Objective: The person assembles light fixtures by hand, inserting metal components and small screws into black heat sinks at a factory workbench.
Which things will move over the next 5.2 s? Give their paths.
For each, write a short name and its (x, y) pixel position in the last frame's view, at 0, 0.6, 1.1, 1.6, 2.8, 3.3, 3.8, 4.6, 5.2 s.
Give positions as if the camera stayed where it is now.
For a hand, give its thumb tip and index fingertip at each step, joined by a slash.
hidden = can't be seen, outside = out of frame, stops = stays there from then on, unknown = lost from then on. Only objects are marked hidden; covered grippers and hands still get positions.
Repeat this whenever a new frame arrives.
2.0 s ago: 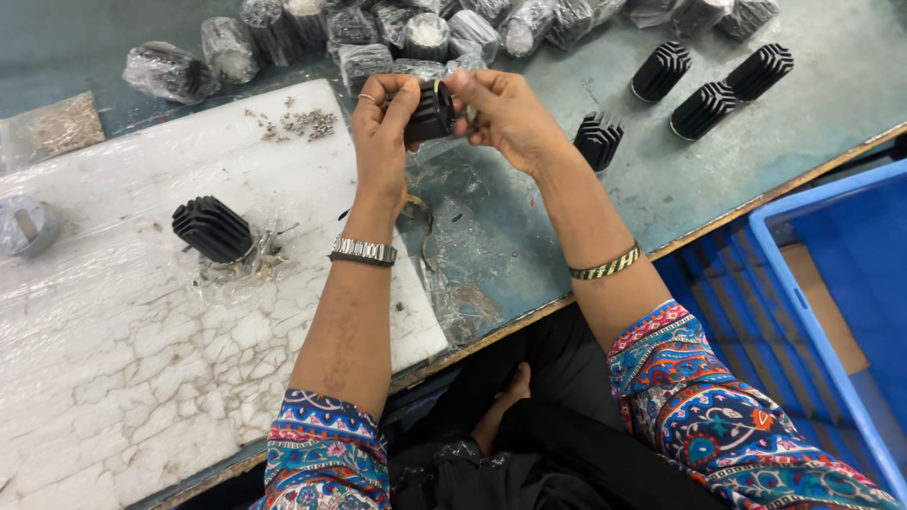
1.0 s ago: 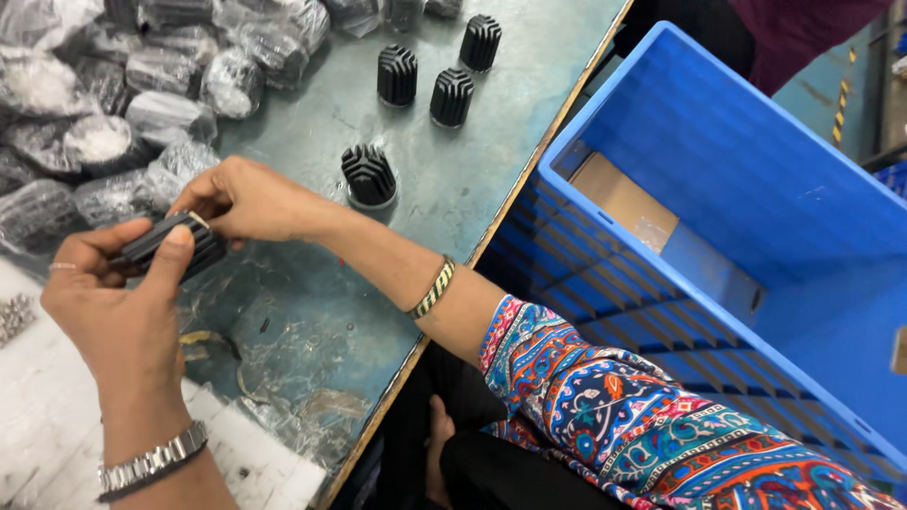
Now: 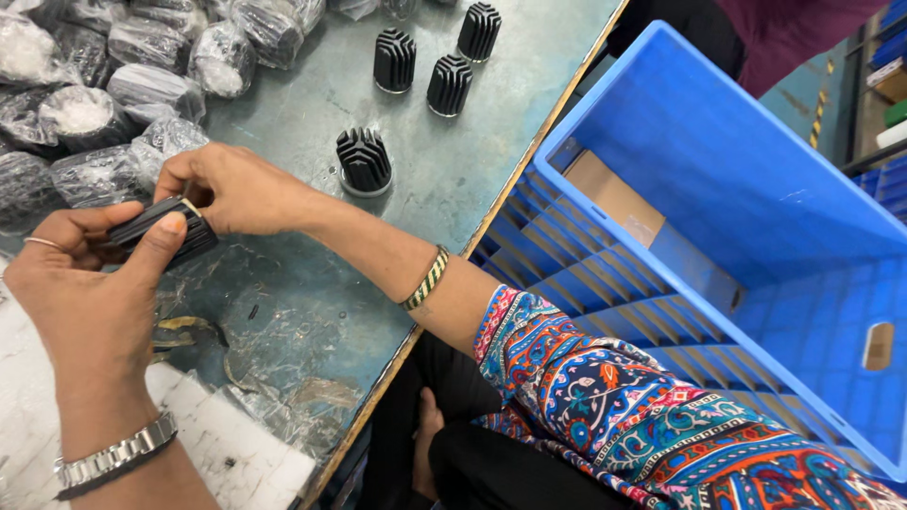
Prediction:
black finned heat sink: (164, 235) (167, 246) (167, 252) (161, 248) (180, 247) (179, 242) (178, 249) (177, 260) (188, 258)
left hand: (175, 219)/(137, 210) (171, 223)/(135, 228) (174, 228)/(138, 233) (174, 230)/(136, 232) (213, 266)/(154, 239) (191, 266)/(141, 234) (180, 277)/(147, 232) (221, 292)/(169, 237) (233, 286)/(175, 236)
right hand: (182, 235)/(174, 210) (200, 233)/(160, 230) (185, 256)/(171, 235) (188, 228)/(150, 218) (204, 209)/(174, 203) (203, 200)/(178, 205) (193, 210)/(196, 215) (216, 190)/(217, 197) (205, 229)/(194, 217)

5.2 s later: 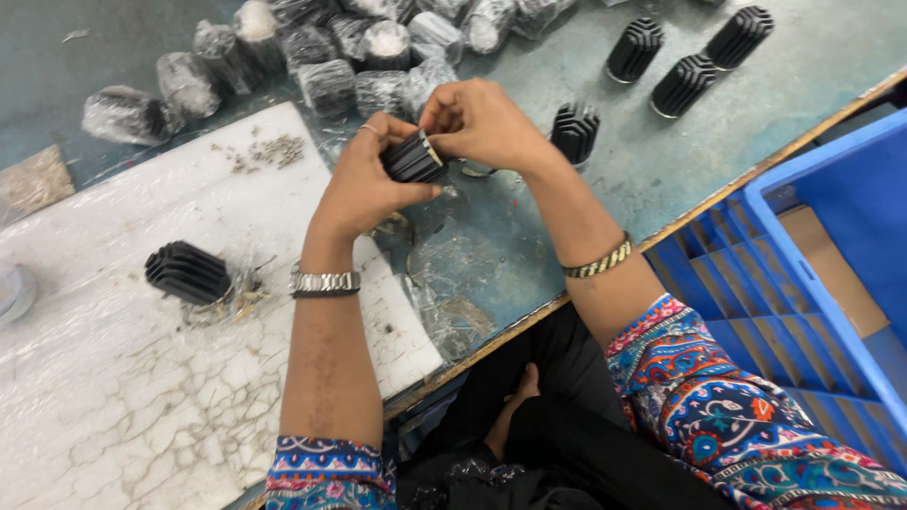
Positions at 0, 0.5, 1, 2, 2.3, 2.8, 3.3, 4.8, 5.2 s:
black finned heat sink: (412, 159) (411, 152) (408, 158) (405, 149) (406, 151) (396, 142) (406, 151) (410, 158) (416, 166)
left hand: (435, 192)/(412, 138) (446, 168)/(412, 140) (442, 164)/(412, 146) (434, 173)/(413, 133) (426, 183)/(411, 136) (417, 172)/(395, 124) (434, 180)/(407, 136) (442, 175)/(405, 147) (445, 186)/(410, 149)
right hand: (431, 141)/(427, 129) (424, 141)/(424, 124) (417, 145)/(422, 132) (430, 130)/(421, 121) (433, 124)/(425, 120) (443, 134)/(441, 133) (425, 132)/(415, 122) (424, 151)/(411, 140) (425, 167)/(418, 148)

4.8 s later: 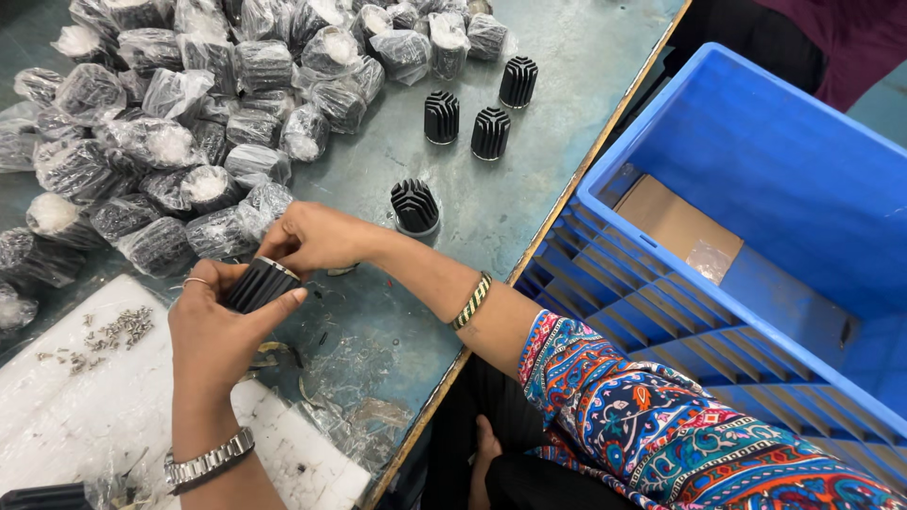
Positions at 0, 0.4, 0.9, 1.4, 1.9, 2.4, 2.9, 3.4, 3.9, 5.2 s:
black finned heat sink: (262, 288) (272, 291) (262, 295) (266, 293) (277, 293) (279, 288) (282, 288) (285, 286) (274, 283) (269, 283)
left hand: (297, 293)/(251, 280) (305, 301)/(258, 280) (296, 310)/(254, 285) (299, 303)/(254, 284) (308, 298)/(267, 287) (308, 299)/(271, 276) (308, 301)/(279, 276) (314, 306)/(277, 267) (301, 301)/(262, 268) (289, 296)/(250, 251)
right hand: (277, 273)/(260, 268) (283, 288)/(271, 271) (274, 289)/(262, 268) (276, 282)/(259, 270) (287, 276)/(270, 268) (294, 259)/(276, 259) (278, 265)/(275, 264) (282, 253)/(285, 258) (277, 245)/(279, 253) (286, 254)/(274, 248)

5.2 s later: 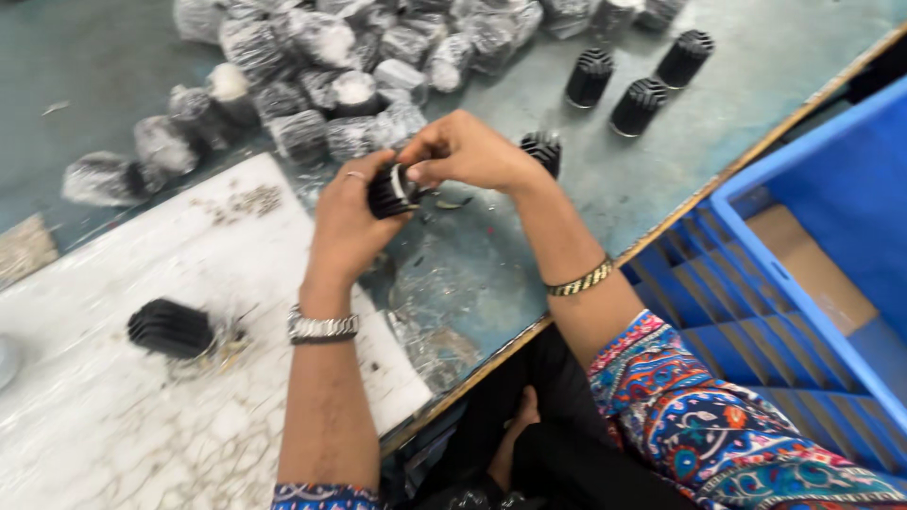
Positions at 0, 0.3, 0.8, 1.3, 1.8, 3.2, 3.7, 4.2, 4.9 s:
black finned heat sink: (393, 191) (392, 196) (386, 196) (391, 192) (392, 187) (356, 176) (382, 191) (386, 203) (381, 204)
left hand: (407, 209)/(387, 155) (403, 215)/(390, 171) (403, 212)/(374, 174) (406, 209)/(375, 172) (406, 198)/(378, 163) (387, 185)/(351, 157) (415, 206)/(375, 167) (426, 218)/(370, 182) (420, 220)/(369, 191)
right hand: (414, 169)/(404, 161) (425, 178)/(420, 174) (415, 182)/(417, 166) (399, 175)/(393, 167) (397, 168)/(395, 157) (422, 141)/(425, 146) (387, 185)/(389, 174) (393, 186)/(387, 177) (395, 193)/(389, 179)

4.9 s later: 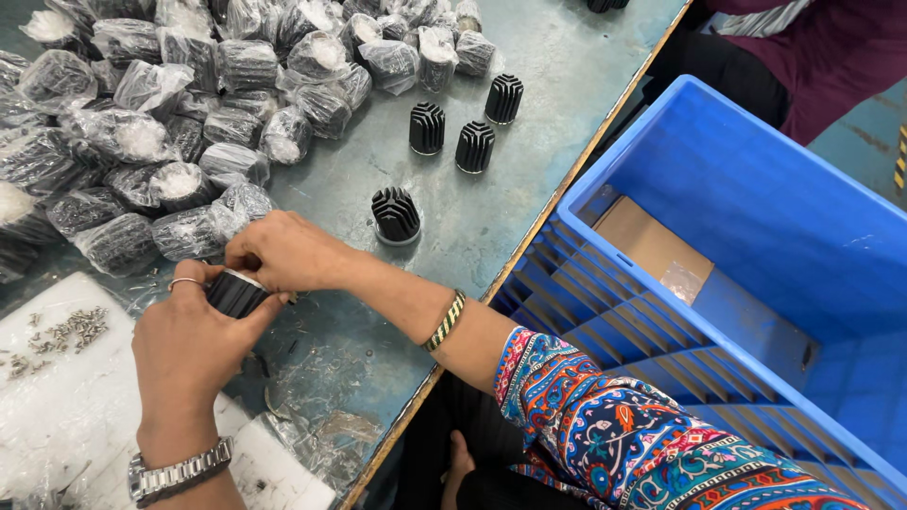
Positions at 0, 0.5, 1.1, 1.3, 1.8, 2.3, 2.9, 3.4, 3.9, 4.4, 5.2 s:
black finned heat sink: (237, 295) (229, 292) (216, 292) (204, 287) (199, 299) (207, 299) (215, 299) (208, 295) (185, 289) (176, 293) (255, 176)
left hand: (285, 300)/(218, 285) (275, 305)/(209, 275) (252, 302)/(190, 274) (228, 291)/(178, 267) (230, 296)/(195, 265) (250, 294)/(190, 271) (252, 293)/(203, 267) (251, 299)/(206, 252) (221, 300)/(183, 258) (229, 293)/(168, 250) (226, 261)/(144, 225)
right hand: (250, 278)/(241, 266) (239, 252)/(242, 264) (247, 253)/(258, 270) (260, 245)/(274, 260) (289, 268)/(285, 262) (243, 263)/(228, 254) (252, 263)/(231, 255) (253, 256)/(236, 253) (260, 258)/(271, 261) (262, 249)/(242, 246) (236, 198)/(244, 124)

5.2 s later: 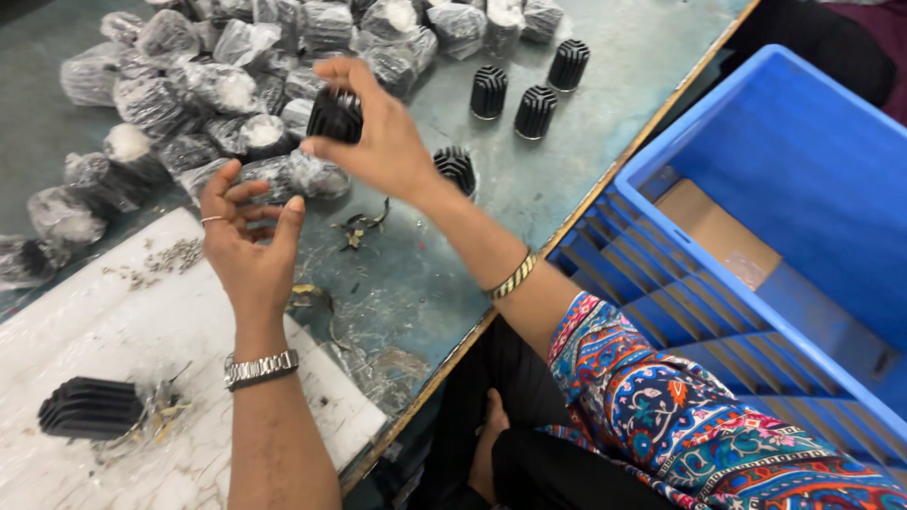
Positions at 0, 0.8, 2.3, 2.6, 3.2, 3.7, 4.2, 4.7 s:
black finned heat sink: (336, 119) (520, 63) (516, 84) stops
left hand: (300, 204)/(236, 166) (304, 200)/(286, 182) (311, 212)/(302, 210) (310, 216)/(301, 215) (311, 217)/(301, 216) (310, 218)/(303, 217) (307, 219)/(299, 217) (303, 216)/(295, 217)
right hand: (313, 146)/(325, 78) (497, 42)/(502, 26) (449, 190)/(454, 149) (443, 191)/(447, 150) (442, 191)/(448, 142) (442, 191)/(445, 153) (457, 175)/(448, 160) (489, 168)/(479, 164)

